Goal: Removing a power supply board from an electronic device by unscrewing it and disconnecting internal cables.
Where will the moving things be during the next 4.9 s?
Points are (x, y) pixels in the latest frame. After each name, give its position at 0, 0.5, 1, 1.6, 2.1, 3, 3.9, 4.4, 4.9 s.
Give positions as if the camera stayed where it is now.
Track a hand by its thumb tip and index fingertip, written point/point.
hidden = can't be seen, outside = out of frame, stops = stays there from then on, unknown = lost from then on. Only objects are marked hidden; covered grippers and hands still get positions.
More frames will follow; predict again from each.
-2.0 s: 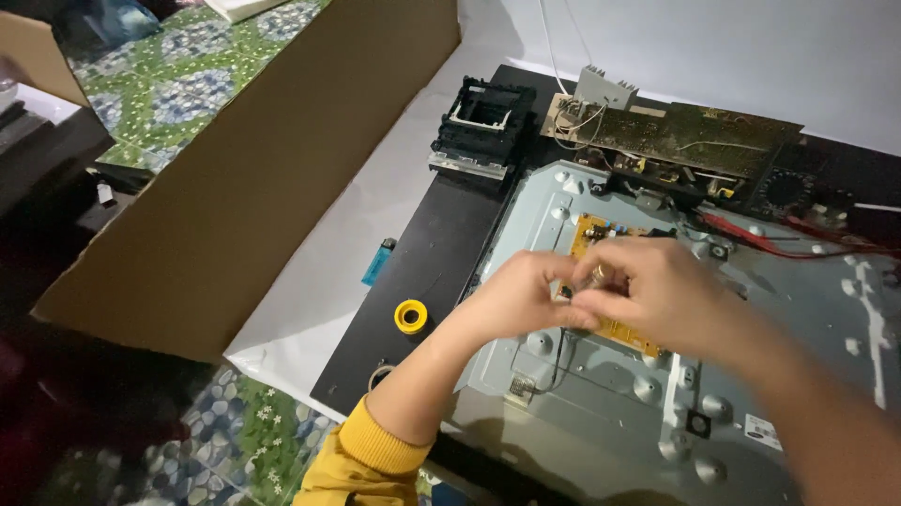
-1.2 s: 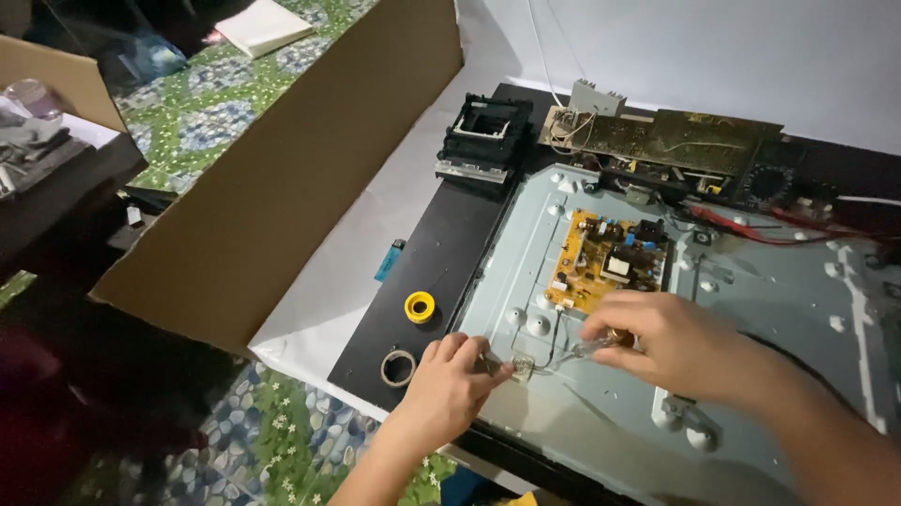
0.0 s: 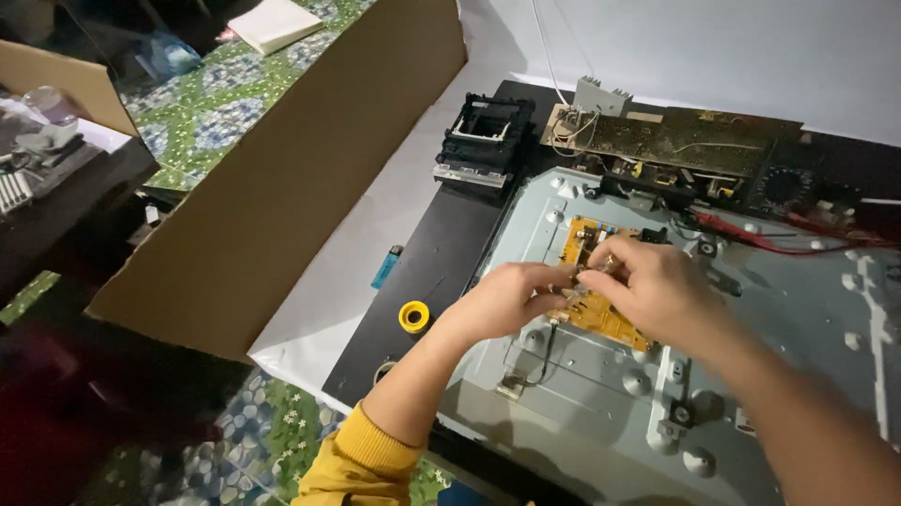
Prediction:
small clear-handled screwdriver: (594, 278) (581, 268) (579, 267) (556, 262) (546, 273) hidden hidden hidden hidden
left hand: (568, 305)/(580, 279) (563, 295)/(573, 285) (564, 303)/(559, 292) (568, 299)/(563, 289) (572, 306)/(562, 288) (571, 309)/(561, 280) (549, 320)/(538, 311) (530, 307)/(520, 315) (549, 315)/(545, 305)
right hand: (586, 274)/(594, 268) (564, 272)/(567, 265) (563, 280)/(563, 270) (537, 276)/(548, 266) (557, 278)/(552, 284) (550, 272)/(557, 275) (525, 294)/(540, 281) (522, 267)/(532, 279) (546, 266)/(556, 282)

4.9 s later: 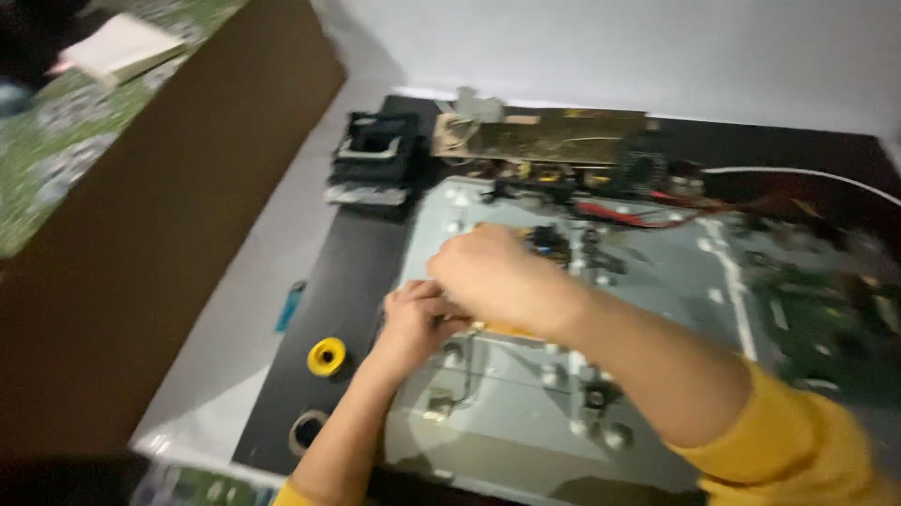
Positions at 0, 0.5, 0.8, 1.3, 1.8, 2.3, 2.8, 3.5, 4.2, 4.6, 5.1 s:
small clear-handled screwdriver: hidden (454, 298) (510, 300) (569, 324) (584, 223) (496, 179) (489, 179) (490, 182) (489, 185) (484, 188) hidden
left hand: (466, 327)/(461, 318) (461, 332)/(457, 315) (459, 323)/(458, 325) (439, 331)/(443, 333) (455, 218)/(460, 219) (473, 193)/(479, 199) (475, 193)/(461, 220) (473, 192)/(488, 197) (500, 216)/(493, 215) (502, 216)/(491, 211) (494, 222)/(495, 210)
right hand: (451, 283)/(464, 297) (465, 288)/(469, 290) (520, 303)/(509, 302) (586, 316)/(565, 304) (591, 218)/(591, 202) (500, 163)/(497, 148) (488, 167)/(486, 159) (490, 165)/(485, 153) (480, 165)/(475, 163) (484, 177)/(471, 179) (474, 178)/(478, 185)

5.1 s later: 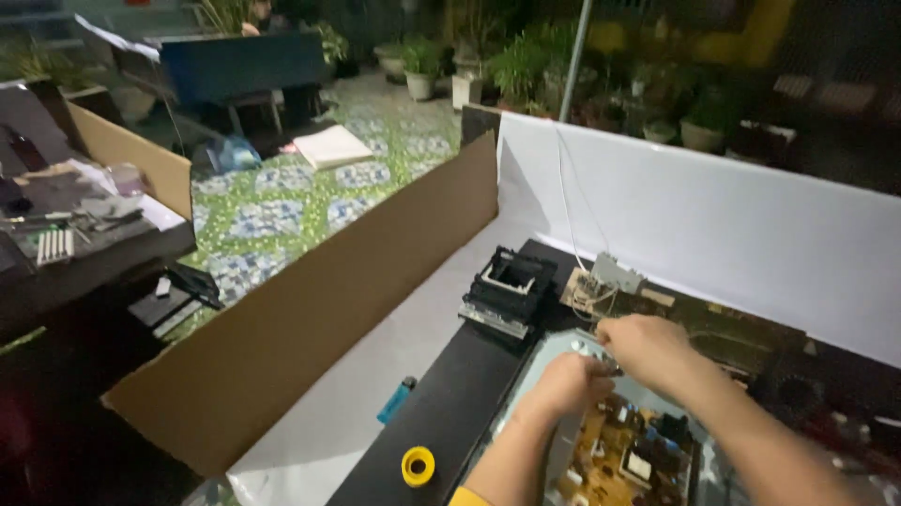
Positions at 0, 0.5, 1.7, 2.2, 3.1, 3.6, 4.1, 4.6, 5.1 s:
small clear-handled screwdriver: hidden hidden hidden hidden hidden hidden (621, 361) (683, 351) (757, 402)
left hand: (610, 387)/(612, 375) (623, 375)/(618, 371) (644, 370)/(631, 358) (640, 370)/(630, 358) (626, 374)/(622, 362) (623, 376)/(616, 365) (594, 386)/(594, 380) (559, 366)/(574, 372) (571, 373)/(576, 374)
right hand: (607, 342)/(607, 349) (619, 346)/(601, 353) (629, 343)/(633, 351) (629, 349)/(630, 357) (609, 350)/(619, 351) (623, 341)/(618, 347) (629, 348)/(622, 354) (698, 350)/(696, 344) (771, 401)/(762, 395)

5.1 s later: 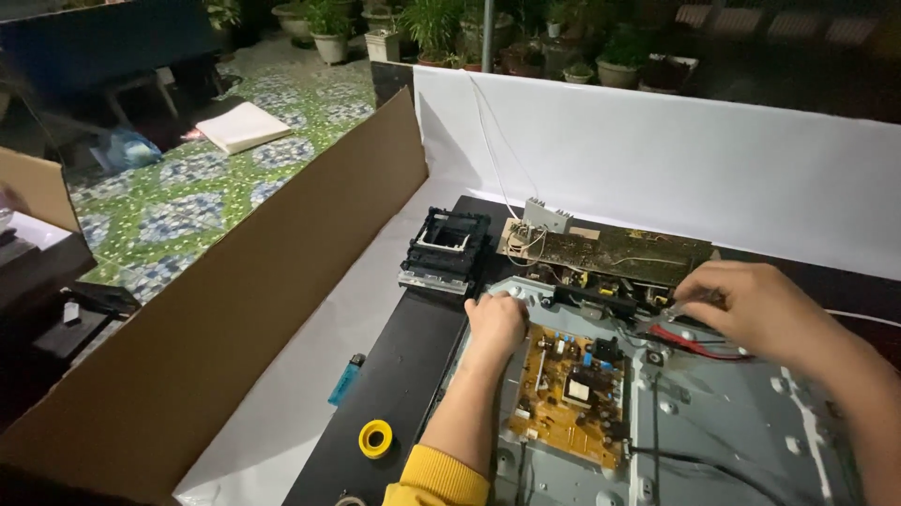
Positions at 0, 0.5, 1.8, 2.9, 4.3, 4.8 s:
small clear-handled screwdriver: (673, 312) (675, 329) (619, 310) hidden hidden (653, 293)
left hand: (516, 319)/(521, 319) (539, 308)/(530, 306) (610, 334)/(606, 329) (607, 336)/(610, 322) (609, 330)/(609, 322) (593, 326)/(595, 306)
right hand: (684, 309)/(677, 305) (687, 323)/(677, 314) (620, 312)/(616, 320) (612, 310)/(609, 314) (615, 297)/(615, 303) (646, 304)/(634, 294)

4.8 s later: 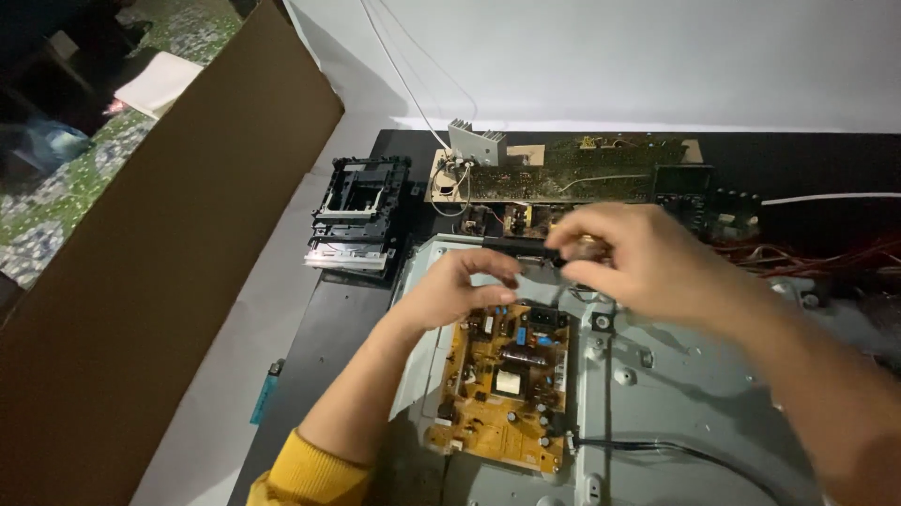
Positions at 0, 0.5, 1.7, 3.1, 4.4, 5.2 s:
small clear-handled screwdriver: (580, 257) (592, 284) (580, 294) hidden (581, 310) (789, 484)
left hand: (516, 305)/(520, 273) (438, 297)/(443, 285) (511, 316)/(511, 295) (594, 329)/(583, 296) (587, 320)/(588, 300) (517, 306)/(524, 313)
right hand: (572, 275)/(556, 263) (588, 295)/(578, 280) (573, 305)/(571, 293) (568, 304)/(553, 281) (606, 297)/(586, 308) (824, 491)/(814, 458)

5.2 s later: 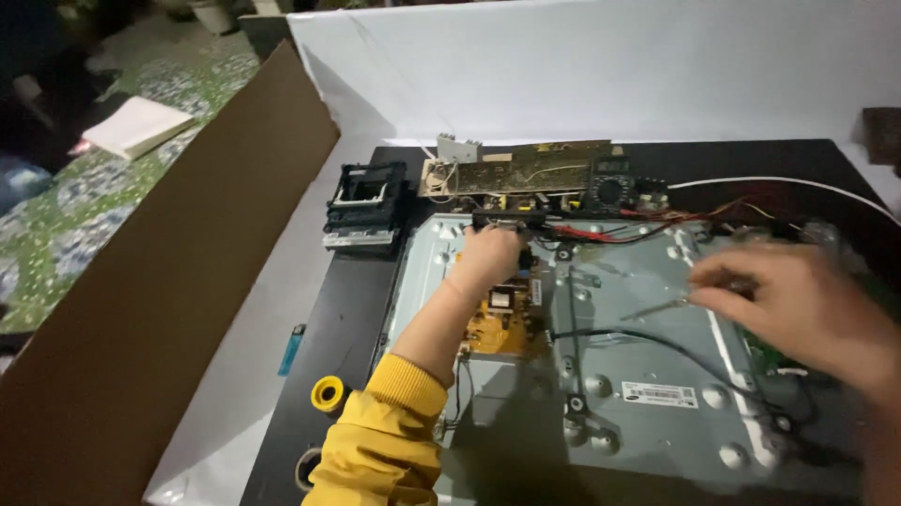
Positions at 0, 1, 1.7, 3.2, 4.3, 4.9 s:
small clear-handled screwdriver: (681, 301) (556, 241) (551, 238) hidden (585, 329) (578, 316)
left hand: (503, 253)/(508, 260) (532, 246)/(540, 236) (548, 248)/(546, 244) (559, 249)/(545, 235) (549, 342)/(552, 331) (568, 337)/(540, 344)
right hand: (698, 296)/(692, 282) (562, 226)/(557, 228) (552, 228)/(548, 231) (549, 229)/(550, 230) (584, 330)/(587, 324) (568, 327)/(570, 320)

